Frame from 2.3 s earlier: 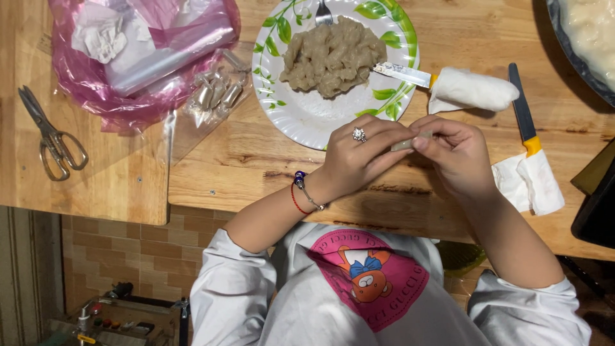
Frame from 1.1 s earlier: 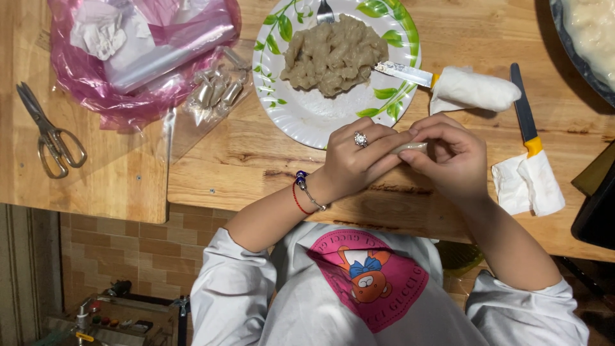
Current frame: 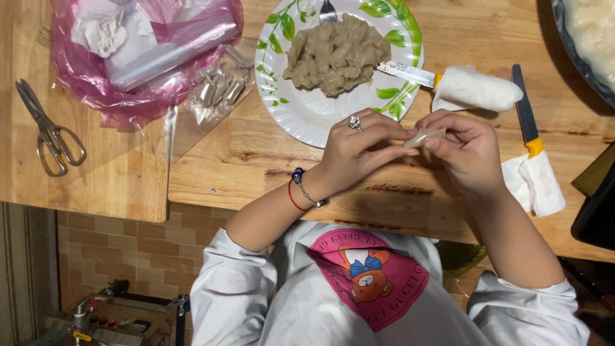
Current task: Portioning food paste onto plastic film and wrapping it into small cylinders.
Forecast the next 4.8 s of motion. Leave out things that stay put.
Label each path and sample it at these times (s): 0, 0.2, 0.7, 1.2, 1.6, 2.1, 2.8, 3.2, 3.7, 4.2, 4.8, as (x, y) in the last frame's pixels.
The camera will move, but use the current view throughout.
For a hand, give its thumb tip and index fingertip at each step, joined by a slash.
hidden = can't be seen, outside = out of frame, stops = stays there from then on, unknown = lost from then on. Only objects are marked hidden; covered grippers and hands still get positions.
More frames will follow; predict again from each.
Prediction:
small roll of paste in clear plastic film: (417, 139) (415, 140) (419, 133) outside (530, 18) (517, 7) (488, 69) (420, 118) (437, 116) (439, 115) (461, 126)
left hand: (411, 156)/(405, 137) (412, 155)/(401, 139) (420, 170)/(404, 120) (411, 150)/(427, 133) (416, 116)/(413, 117) (410, 110)/(407, 110) (394, 84)/(397, 89) (389, 123)/(396, 86) (417, 129)/(425, 102) (417, 121)/(427, 105) (412, 113)/(439, 115)
right hand: (427, 141)/(426, 135) (425, 144)/(423, 136) (425, 140)/(425, 132) outside (559, 21)/(541, 23) (540, 8)/(522, 10) (530, 54)/(499, 56) (428, 125)/(425, 114) (437, 123)/(442, 111) (439, 125)/(442, 113) (469, 130)/(469, 117)

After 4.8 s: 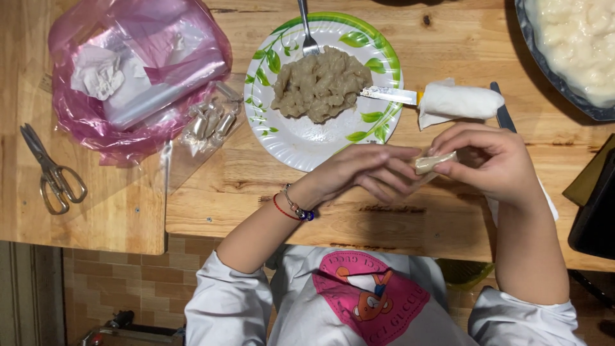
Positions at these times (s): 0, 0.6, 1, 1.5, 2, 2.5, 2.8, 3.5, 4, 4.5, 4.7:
small roll of paste in clear plastic film: (433, 162) (441, 140) (434, 145) (416, 151) (414, 148) (415, 173) (422, 157) (406, 149) (404, 152) (403, 158) (403, 160)
left hand: (384, 155)/(413, 152) (382, 141)/(392, 104) (388, 156)/(397, 121) (377, 147)/(402, 124) (378, 141)/(398, 123) (389, 158)/(405, 153) (377, 138)/(395, 134) (389, 160)/(392, 134) (390, 162)/(393, 136) (382, 142)/(403, 136) (388, 154)/(404, 146)
right hand: (442, 166)/(440, 154) (461, 139)/(448, 135) (451, 140)/(450, 133) (422, 159)/(421, 148) (418, 151)/(421, 142) (418, 188)/(415, 173) (427, 162)/(422, 153) (407, 157)/(409, 147) (405, 163)/(407, 148) (406, 164)/(418, 153) (408, 162)/(411, 156)

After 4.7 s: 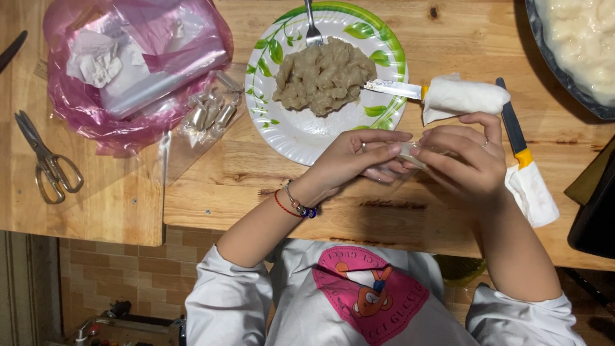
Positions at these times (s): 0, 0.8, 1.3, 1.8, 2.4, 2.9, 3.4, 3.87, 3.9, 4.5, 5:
small roll of paste in clear plastic film: (408, 153) (408, 150) (405, 149) (401, 148) (398, 148) (395, 143) (396, 146) (396, 147) (396, 147) (401, 146) (396, 147)
left hand: (394, 147)/(410, 139) (392, 151)/(402, 137) (393, 160)/(401, 142) (393, 159)/(403, 135) (390, 153)/(396, 137) (390, 151)/(396, 134) (391, 155)/(399, 139) (392, 156)/(400, 140) (391, 156)/(399, 140) (394, 159)/(402, 146) (393, 159)/(398, 133)
right hand: (414, 156)/(417, 149) (412, 159)/(429, 153) (415, 150)/(421, 132) (421, 154)/(416, 138) (424, 146)/(418, 138) (432, 137)/(441, 134) (416, 153)/(416, 145) (414, 153)/(413, 144) (414, 152)/(413, 144) (411, 159)/(414, 147) (407, 152)/(418, 134)

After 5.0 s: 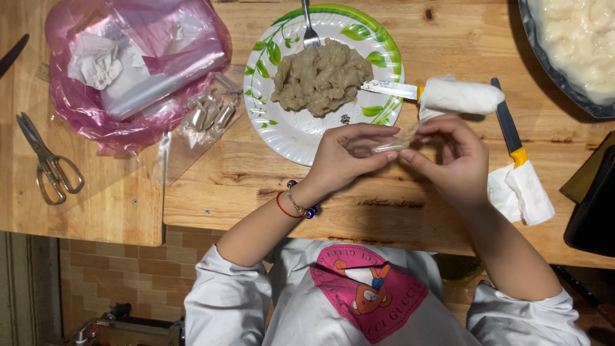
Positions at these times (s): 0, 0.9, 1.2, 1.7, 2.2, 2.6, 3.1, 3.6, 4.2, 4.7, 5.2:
small roll of paste in clear plastic film: (392, 146) (391, 148) (391, 150) (390, 152) (404, 146) (404, 143) (398, 142) stops
left hand: (390, 157)/(394, 132) (389, 157)/(393, 139) (390, 160)/(393, 138) (394, 162)/(391, 143) (379, 134)/(398, 131) (392, 151)/(405, 124) (392, 152)/(396, 126) (391, 153)/(397, 129) (389, 154)/(396, 133) (389, 157)/(395, 137) (385, 153)/(388, 137)
right hand: (404, 151)/(413, 132) (416, 151)/(429, 147) (405, 159)/(410, 148) (398, 161)/(405, 148) (413, 145)/(420, 137) (412, 144)/(417, 137) (406, 145)/(413, 138) (406, 148)/(416, 140) (407, 152)/(405, 136) (412, 153)/(417, 145) (460, 125)/(442, 116)

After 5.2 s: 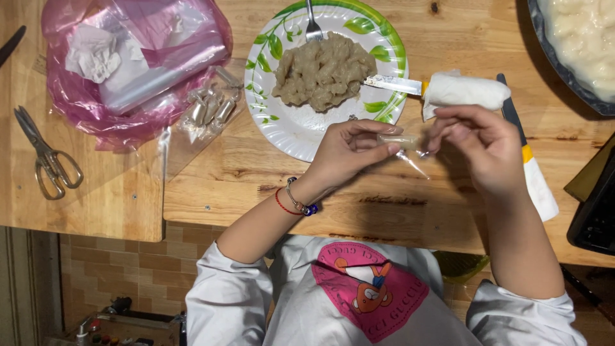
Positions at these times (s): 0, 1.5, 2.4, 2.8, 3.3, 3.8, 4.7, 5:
left hand: (389, 149)/(392, 132) (382, 147)/(388, 130) (389, 149)/(392, 128) (390, 149)/(393, 131) (388, 152)/(393, 134) (391, 156)/(397, 136) (391, 158)/(398, 143) (391, 155)/(394, 128)
right hand: (466, 120)/(448, 111) (417, 139)/(409, 132) (419, 148)/(415, 139) (418, 145)/(416, 134) (421, 151)/(419, 150) (423, 155)/(420, 150) (420, 169)/(422, 132) (411, 156)/(407, 138)

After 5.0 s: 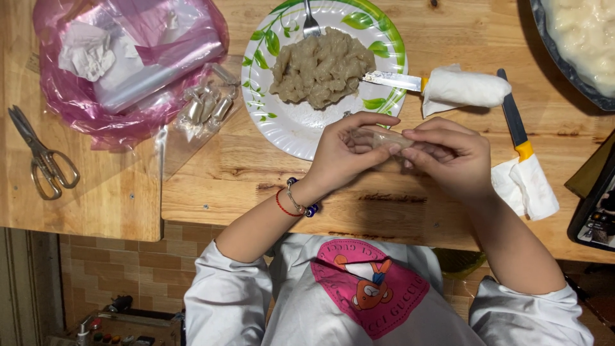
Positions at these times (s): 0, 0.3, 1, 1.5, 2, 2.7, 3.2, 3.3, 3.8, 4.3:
right hand: (409, 153)/(405, 135) (410, 152)/(408, 136) (411, 157)/(409, 148) (410, 153)/(445, 138) (400, 154)/(418, 143) (400, 150)/(413, 135) (410, 152)/(411, 117) (409, 155)/(403, 135) (409, 153)/(406, 137) (414, 157)/(410, 147)

